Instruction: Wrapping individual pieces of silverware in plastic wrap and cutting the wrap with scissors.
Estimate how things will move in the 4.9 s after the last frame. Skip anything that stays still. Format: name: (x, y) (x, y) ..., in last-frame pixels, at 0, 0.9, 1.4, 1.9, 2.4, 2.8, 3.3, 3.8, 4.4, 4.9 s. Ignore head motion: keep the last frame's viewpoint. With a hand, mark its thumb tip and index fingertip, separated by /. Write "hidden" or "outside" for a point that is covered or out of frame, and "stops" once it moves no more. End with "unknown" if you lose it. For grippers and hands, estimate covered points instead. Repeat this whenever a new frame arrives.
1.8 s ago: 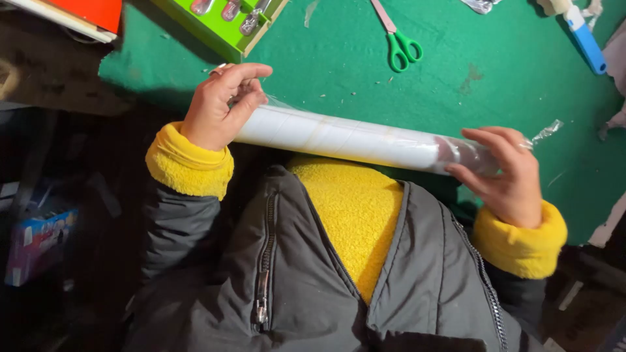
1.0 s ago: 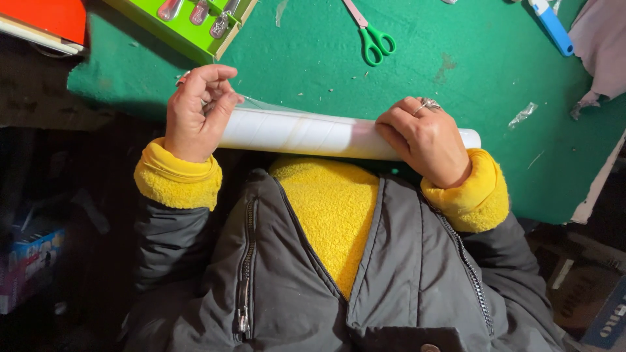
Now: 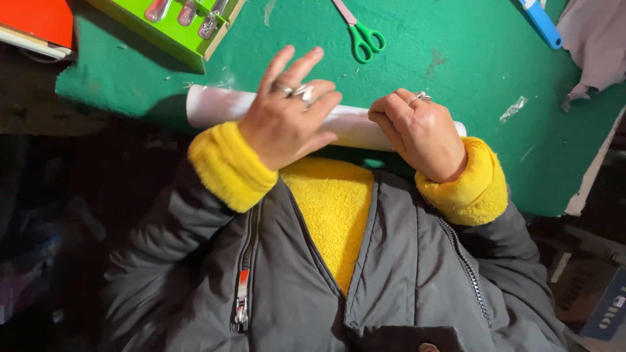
roll of plastic wrap: (328, 123) (328, 125) (327, 126) (333, 130) (339, 128) (342, 129) (342, 127) (335, 139) (330, 103) (330, 95)
left hand: (333, 138)/(337, 98) (354, 115)/(337, 112) (355, 115)/(338, 112) (353, 120)/(340, 121) (320, 150)/(306, 126) (269, 132)/(259, 120) (249, 134)/(246, 116) (221, 128)/(214, 121) outside outside
right hand: (374, 117)/(378, 114) (396, 140)/(403, 117) (411, 131)/(414, 125) (427, 126)/(426, 121) (439, 127)/(437, 125) (442, 126)/(442, 129) (445, 126)/(446, 129) (464, 131)/(461, 134) (478, 18)/(485, 19) outside

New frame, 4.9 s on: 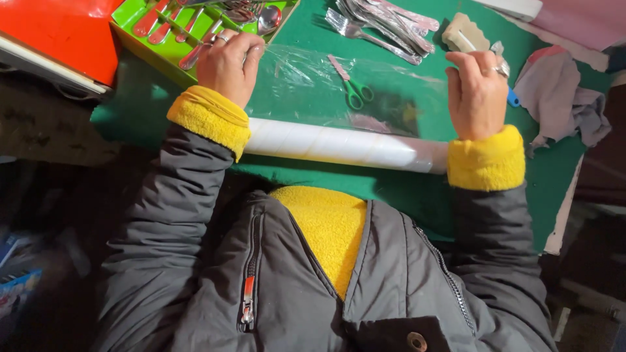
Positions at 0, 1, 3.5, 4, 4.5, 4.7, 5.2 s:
roll of plastic wrap: (325, 144) (324, 157) (327, 172) (334, 174) stops
silver table knife: hidden hidden hidden (315, 98) (324, 107) (329, 110) (348, 122)
green-handled scissors: (350, 83) (350, 83) (350, 83) (355, 83) (376, 57) stops
left hand: (260, 44)/(258, 44) (258, 76)/(257, 61) (314, 4)/(307, 5) (305, 90)/(296, 67) (304, 97)/(296, 90) (309, 100)/(301, 95) (300, 108)/(296, 102)
right hand: (450, 74)/(449, 65) (370, 185)/(360, 143) (372, 171)/(368, 156) (385, 107)/(372, 97) (377, 102)/(377, 72) (358, 127)/(353, 101) (368, 134)/(365, 126)

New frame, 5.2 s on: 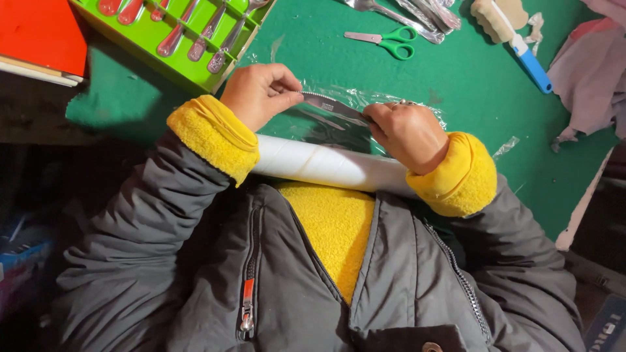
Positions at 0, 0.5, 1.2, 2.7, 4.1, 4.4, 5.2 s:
silver table knife: (350, 113) (346, 113) (348, 114) (352, 122) (353, 123) (354, 128) (359, 130)
left hand: (300, 96)/(296, 89) (297, 102)/(293, 95) (293, 81)/(289, 74) (289, 110)/(289, 106) (308, 101)/(306, 100) (306, 108)/(302, 108) (310, 117)/(305, 112)
right hand: (371, 128)/(369, 119) (369, 128)/(362, 117) (389, 111)/(384, 90) (385, 143)/(381, 137) (379, 135)/(382, 128) (377, 142)/(381, 136) (401, 154)/(400, 147)

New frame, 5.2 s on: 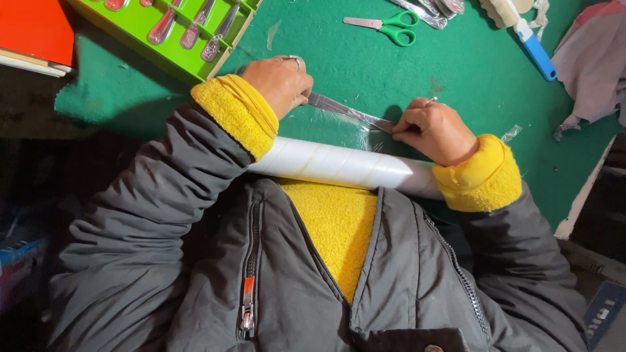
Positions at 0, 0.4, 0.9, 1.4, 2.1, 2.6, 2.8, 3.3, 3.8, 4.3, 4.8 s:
silver table knife: (356, 115) (356, 116) (353, 116) (352, 111) (342, 96) (341, 97) (344, 98) (358, 106) (354, 105) stops
green-handled scissors: (383, 25) (383, 25) (383, 25) (383, 25) (383, 25) (383, 25) (383, 25) (383, 25) (383, 25) (384, 31) (432, 64)
left hand: (305, 102)/(300, 97) (305, 103)/(299, 96) (305, 103)/(303, 91) (308, 98)/(302, 92) (298, 81)/(291, 75) (260, 48)/(259, 50) (303, 68)/(305, 65) (301, 87)/(301, 86) (300, 87)/(299, 85) (302, 86)/(301, 83) (305, 91)/(306, 85)
right hand: (398, 139)/(398, 132) (407, 136)/(410, 120) (385, 136)/(388, 123) (387, 128)/(389, 118) (390, 120)/(392, 111) (389, 121)/(392, 113) (390, 120)/(393, 112) (417, 130)/(415, 112) (460, 111)/(464, 97) (404, 51)/(397, 32) (441, 81)/(445, 65)

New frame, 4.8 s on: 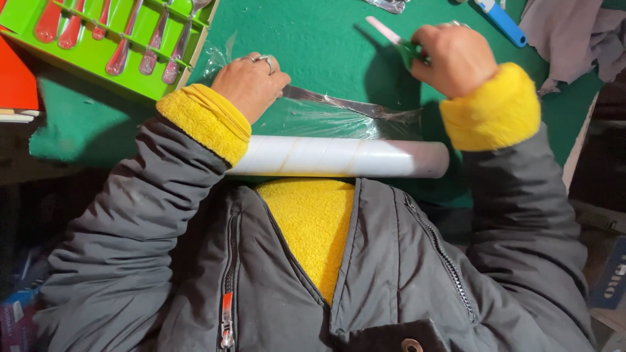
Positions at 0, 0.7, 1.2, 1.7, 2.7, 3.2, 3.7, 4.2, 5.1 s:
silver table knife: (328, 101) (328, 98) (326, 98) (327, 98) (327, 98) (326, 99) (325, 98) (322, 98) (314, 98)
green-handled scissors: (403, 45) (451, 136) (451, 133) (455, 134) (428, 129) (419, 128) (407, 124) (388, 121) (331, 114)
right hand: (416, 61)/(418, 43) (466, 154)/(460, 129) (467, 151)/(460, 128) (469, 152)/(464, 133) (448, 139)/(436, 124) (437, 136)/(426, 124) (424, 135)/(414, 120) (410, 136)/(401, 118) (351, 130)/(346, 109)

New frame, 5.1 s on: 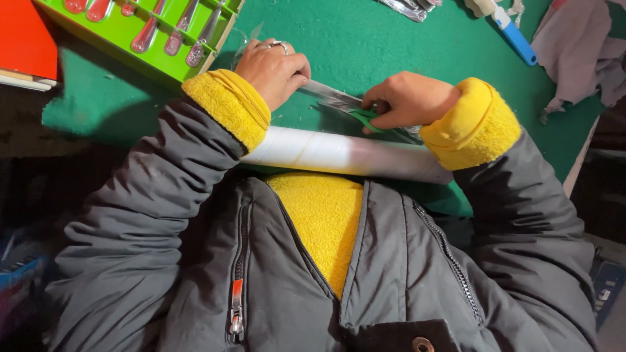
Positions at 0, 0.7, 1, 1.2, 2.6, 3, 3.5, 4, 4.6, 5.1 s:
silver table knife: (337, 97) (320, 95) (322, 95) (316, 93) (286, 116) stops
green-handled scissors: (353, 113) (324, 108) (330, 111) (318, 103) (301, 106) (297, 105) (305, 112) (282, 103) (265, 88) (324, 67)
left hand: (303, 79)/(301, 76) (303, 79)/(300, 79) (303, 79)/(301, 78) (303, 80)/(301, 78) (274, 70)/(277, 61) (283, 144)/(267, 141) stops
right hand: (371, 131)/(366, 111) (339, 128)/(339, 106) (340, 132)/(345, 113) (330, 123)/(330, 106) (310, 125)/(310, 111) (303, 123)/(304, 110) (316, 131)/(311, 121) (288, 120)/(291, 117) (264, 104)/(277, 104) (319, 86)/(330, 63)

